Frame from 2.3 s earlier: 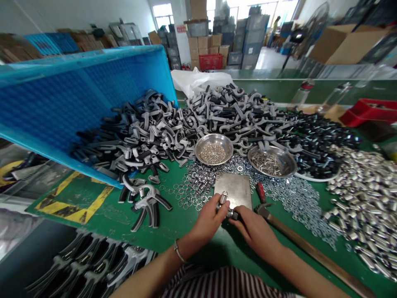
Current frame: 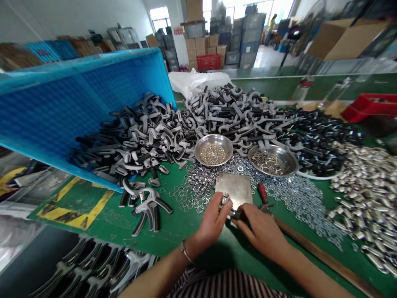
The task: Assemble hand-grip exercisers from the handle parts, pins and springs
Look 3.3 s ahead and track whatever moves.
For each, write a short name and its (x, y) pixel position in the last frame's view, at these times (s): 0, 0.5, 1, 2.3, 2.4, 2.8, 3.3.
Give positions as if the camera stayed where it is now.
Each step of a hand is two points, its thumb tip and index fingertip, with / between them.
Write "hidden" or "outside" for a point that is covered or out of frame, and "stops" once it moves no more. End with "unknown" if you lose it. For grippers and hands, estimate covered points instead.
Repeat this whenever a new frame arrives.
grey and black hand-grip handle with spring: (225, 204) (232, 209) (231, 207) (237, 190) stops
wooden-handled claw hammer: (294, 236) (294, 236) (294, 236) (291, 228) (290, 229) (290, 229) (292, 225)
black adjustment screw knob: (238, 214) (241, 218) (240, 217) (239, 200) stops
left hand: (229, 202)/(231, 205) (237, 206)/(237, 209) (235, 207)/(235, 210) (263, 163)/(263, 165) unknown
right hand: (232, 221)/(236, 224) (244, 215)/(240, 242) (238, 221)/(239, 229) (294, 242)/(291, 236) (295, 244)/(293, 233) (297, 244)/(295, 238) (288, 229)/(286, 236)

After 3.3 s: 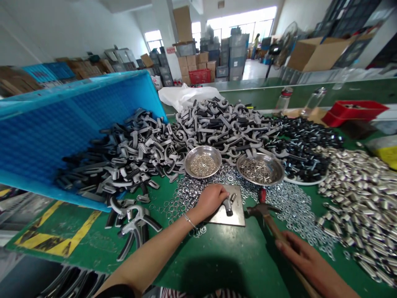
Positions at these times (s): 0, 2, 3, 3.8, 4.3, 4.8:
grey and black hand-grip handle with spring: (227, 204) hidden (224, 239) (222, 250) (224, 210) (224, 210)
grey and black hooked handle: hidden hidden (237, 241) (233, 244) (211, 205) (210, 204)
wooden-handled claw hammer: (279, 238) (276, 226) stops
left hand: (229, 193)/(225, 197) (216, 137)/(218, 134) (225, 227)/(227, 234) (240, 265)/(232, 231) (246, 173)/(245, 175) (251, 174)/(251, 175)

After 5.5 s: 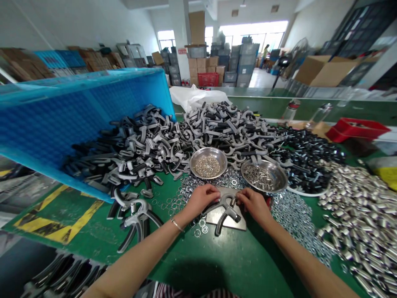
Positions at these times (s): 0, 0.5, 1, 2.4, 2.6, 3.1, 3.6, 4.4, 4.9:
grey and black hand-grip handle with spring: (225, 213) (226, 214) (231, 215) (217, 203) (215, 201) (216, 209) stops
grey and black hooked handle: (212, 204) (224, 194) hidden (224, 214) (224, 213) (230, 220) stops
wooden-handled claw hammer: hidden hidden (279, 240) (315, 237) (309, 237) (307, 232) stops
red-handled awl: (269, 202) (269, 202) (269, 202) (269, 202) (269, 202) (276, 202) (239, 191) (231, 184) (240, 190)
left hand: (221, 194)/(220, 195) (226, 202)/(224, 204) (231, 217)/(230, 206) (224, 207)/(221, 190) (218, 202)/(215, 186) (218, 212)/(218, 201) (222, 215)/(219, 204) stops
right hand: (238, 194)/(238, 198) (236, 197)/(238, 199) (251, 207)/(257, 202) (311, 235)/(308, 226) (279, 215)/(281, 217) (264, 204)/(266, 206) (230, 192)/(232, 195) (230, 182)/(225, 192) (232, 193)/(232, 194)

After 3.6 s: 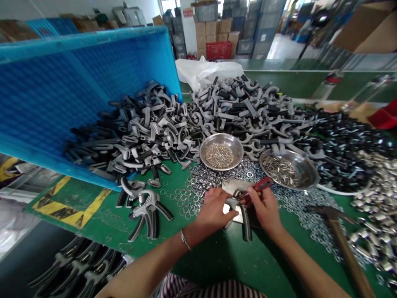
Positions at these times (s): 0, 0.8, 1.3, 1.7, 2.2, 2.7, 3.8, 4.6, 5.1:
red-handled awl: (259, 187) (248, 178) (259, 185) (243, 191) (290, 199) (265, 178) (293, 185) hidden hidden
left hand: (237, 212)/(233, 199) (238, 213)/(232, 199) (238, 213)/(232, 199) (237, 211)/(231, 201) (239, 214)/(233, 199) (237, 210)/(233, 200) (242, 204)/(236, 195) (214, 155)/(213, 156) (241, 202)/(237, 201)
right hand: (249, 188)/(250, 191) (250, 177)/(243, 188) (251, 190)/(250, 191) (236, 197)/(239, 198) (277, 202)/(277, 205) (255, 180)/(253, 180) (287, 193)/(284, 198) (219, 162)/(222, 160) (220, 156)/(221, 155)

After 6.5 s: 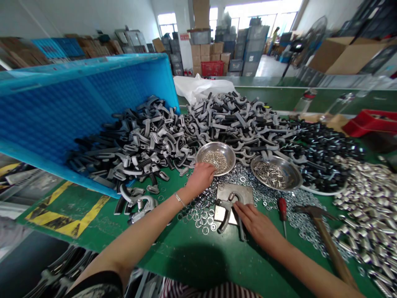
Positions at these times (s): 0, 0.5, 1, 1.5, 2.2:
wooden-handled claw hammer: (329, 244) (327, 241) (306, 240) (272, 219) hidden
left hand: (213, 173)/(217, 172) (211, 161)/(211, 163) (213, 186)/(215, 185) (218, 191)/(218, 192) (233, 189)/(233, 192)
right hand: (246, 218)/(232, 207) (325, 246)/(324, 240) (306, 252)/(299, 244) (262, 220)/(259, 230) unknown

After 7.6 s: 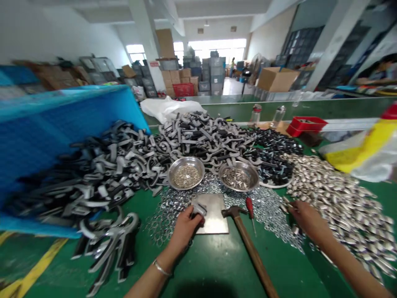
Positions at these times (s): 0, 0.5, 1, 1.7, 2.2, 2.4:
grey and black short handle: (198, 210) (200, 225) (204, 236) (202, 229) (186, 251) (171, 235)
silver coil spring: hidden (212, 231) (213, 232) (214, 228) (185, 232) (166, 220)
left hand: (202, 214)/(203, 211) (209, 230)/(208, 228) (209, 241)/(211, 233) (204, 235)/(202, 218) (187, 235)/(193, 244) (174, 222)/(178, 228)

